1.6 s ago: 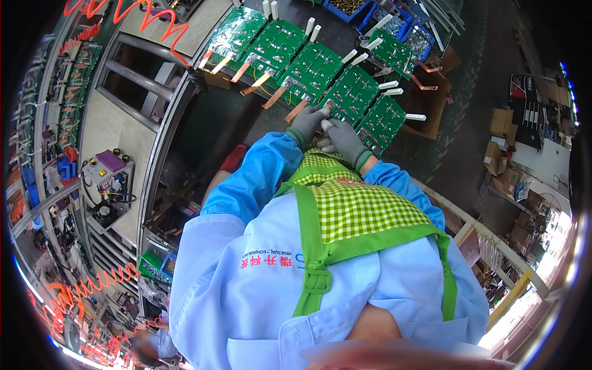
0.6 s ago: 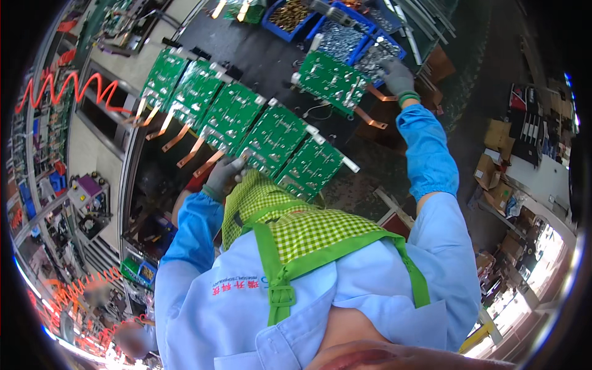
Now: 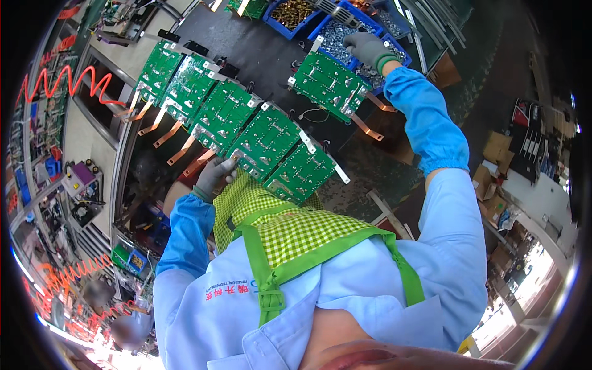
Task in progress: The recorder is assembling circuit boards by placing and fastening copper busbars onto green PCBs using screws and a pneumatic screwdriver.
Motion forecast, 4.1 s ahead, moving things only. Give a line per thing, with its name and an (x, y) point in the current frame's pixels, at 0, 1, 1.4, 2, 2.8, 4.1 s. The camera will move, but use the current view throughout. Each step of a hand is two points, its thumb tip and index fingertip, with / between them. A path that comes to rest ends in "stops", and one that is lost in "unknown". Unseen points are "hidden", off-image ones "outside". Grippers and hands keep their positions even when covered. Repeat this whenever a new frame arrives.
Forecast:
bent copper busbar: (232, 162) (234, 162) (226, 177) (228, 176) (226, 176) hidden
left hand: (230, 162)/(236, 163) (239, 156)/(244, 161) (242, 154)/(248, 157) (245, 152)/(253, 153) (246, 149)/(252, 154) (245, 157)/(252, 153)
right hand: (352, 47)/(343, 39) (266, 127)/(271, 118) (241, 153)/(245, 147) (244, 150)/(249, 143) (246, 155)/(247, 150) (241, 157)/(249, 146)

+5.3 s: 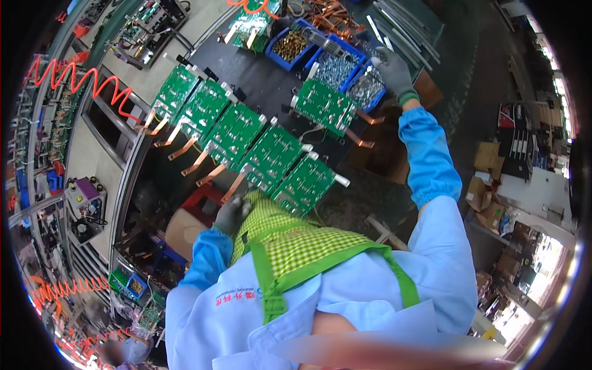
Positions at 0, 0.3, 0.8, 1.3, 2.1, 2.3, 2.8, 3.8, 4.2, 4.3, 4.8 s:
bent copper busbar: hidden hidden hidden hidden (288, 175) (276, 163) (267, 178) (266, 192) (265, 192) (264, 189) (258, 196)
bent copper busbar: hidden hidden hidden hidden (299, 163) (282, 155) (277, 161) stops
bent copper busbar: hidden hidden hidden hidden (294, 164) (277, 155) (274, 161) stops
left hand: (238, 198)/(245, 196) (236, 221)/(243, 218) (242, 222)/(247, 219) (239, 207)/(246, 204) (249, 191)/(257, 188) (258, 186)/(266, 184) (268, 178)/(274, 176) (273, 179)/(277, 181) (270, 182)/(270, 186) (269, 183)/(270, 187) (259, 188)/(263, 192)
right hand: (375, 60)/(378, 52) (352, 37)/(352, 28) (350, 20)/(352, 19) (363, 14)/(365, 15) (314, 155)/(317, 148) (294, 156)/(297, 153) (288, 172)/(291, 166) (256, 217)/(264, 213) (361, 154)/(361, 144) (389, 123)/(387, 118) (368, 105)/(369, 98)

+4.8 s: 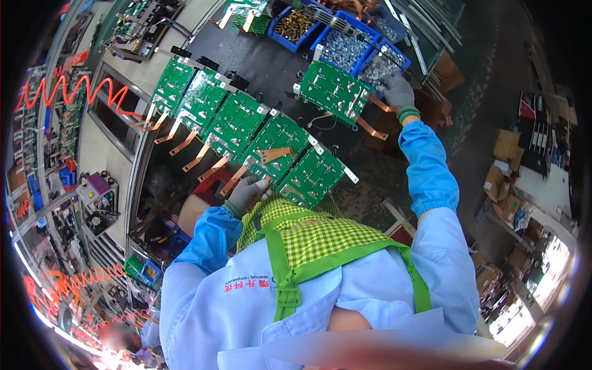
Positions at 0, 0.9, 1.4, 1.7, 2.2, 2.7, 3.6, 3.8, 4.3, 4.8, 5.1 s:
bent copper busbar: (265, 187) (264, 186) (263, 187) (261, 190) (255, 200) stops
left hand: (265, 180)/(269, 182) (267, 184)/(272, 183) (269, 179)/(274, 182) (272, 176)/(277, 177) (276, 174)/(280, 173) (275, 175)/(280, 174) (277, 175)/(282, 175) stops
right hand: (381, 88)/(382, 80) (352, 53)/(349, 54) (342, 50)/(339, 41) (278, 178)/(278, 167) (275, 176)/(272, 167) (278, 176)/(276, 168) (281, 176)/(279, 170) (281, 173)/(278, 167) (279, 175)/(280, 169) (272, 172)/(284, 167) (275, 176)/(282, 171)

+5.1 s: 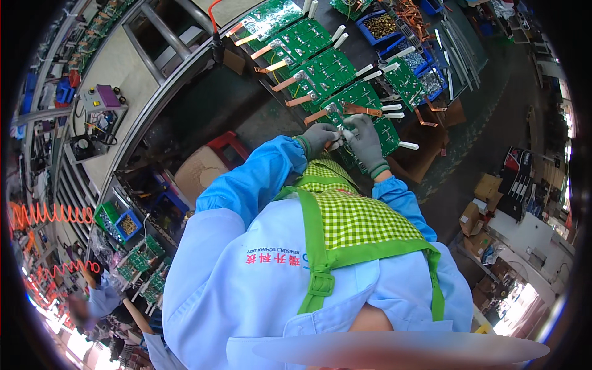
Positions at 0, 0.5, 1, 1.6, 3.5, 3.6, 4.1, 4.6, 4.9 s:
bent copper busbar: (363, 110) (363, 110) (358, 109) (379, 124) (350, 157) (344, 159) (342, 151) (335, 154) (330, 157)
left hand: (337, 136)/(340, 135) (334, 134)/(336, 134) (313, 149)/(320, 146) (340, 156)/(342, 149) (339, 145)/(342, 148) (344, 147)/(347, 150) (347, 147)/(343, 151) (338, 152)/(335, 159) (332, 153)/(330, 159)
right hand: (343, 131)/(349, 128) (339, 136)/(348, 131) (375, 108)/(380, 108) (399, 132)/(398, 129) (350, 177)/(351, 171) (346, 175)/(346, 169) (415, 137)/(418, 129) (434, 90)/(435, 85) (422, 84)/(423, 79)

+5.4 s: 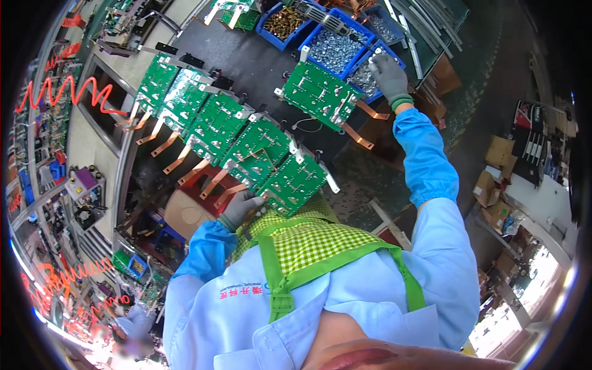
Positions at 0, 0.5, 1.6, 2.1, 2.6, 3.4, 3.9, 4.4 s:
bent copper busbar: (262, 199) (263, 199) (264, 199) (265, 199) (250, 216) (254, 212) stops
left hand: (261, 198)/(264, 201) (264, 200)/(267, 202) (266, 198)/(269, 199) (267, 196)/(270, 199) (271, 190)/(275, 191) stops
right hand: (373, 64)/(374, 59) (370, 64)/(373, 58) (334, 53)/(329, 47) (347, 49)/(346, 42) (268, 198)/(268, 190) (277, 194)/(274, 187) (275, 193)/(274, 187) (274, 190)/(278, 185)

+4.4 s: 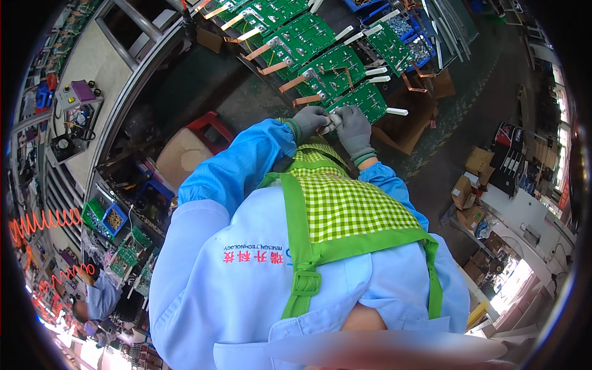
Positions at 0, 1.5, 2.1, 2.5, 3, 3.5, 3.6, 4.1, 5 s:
bent copper busbar: (343, 69) (343, 69) (368, 116) (356, 157) (349, 152) (341, 146) (341, 147) (335, 147) (328, 147)
left hand: (329, 121)/(331, 122) (321, 117)/(324, 116) (328, 147)/(332, 141) (328, 132)/(331, 132) (331, 128)/(337, 132) (338, 133)/(341, 136) (338, 132)/(340, 135) (341, 139)/(341, 141) (328, 143)/(328, 146)
right hand: (334, 116)/(339, 112) (344, 100)/(349, 90) (372, 109)/(373, 106) (357, 157)/(353, 157) (351, 153)/(346, 154) (343, 149)/(339, 152) (342, 149)/(338, 152) (341, 150)/(335, 148) (411, 58)/(412, 50)

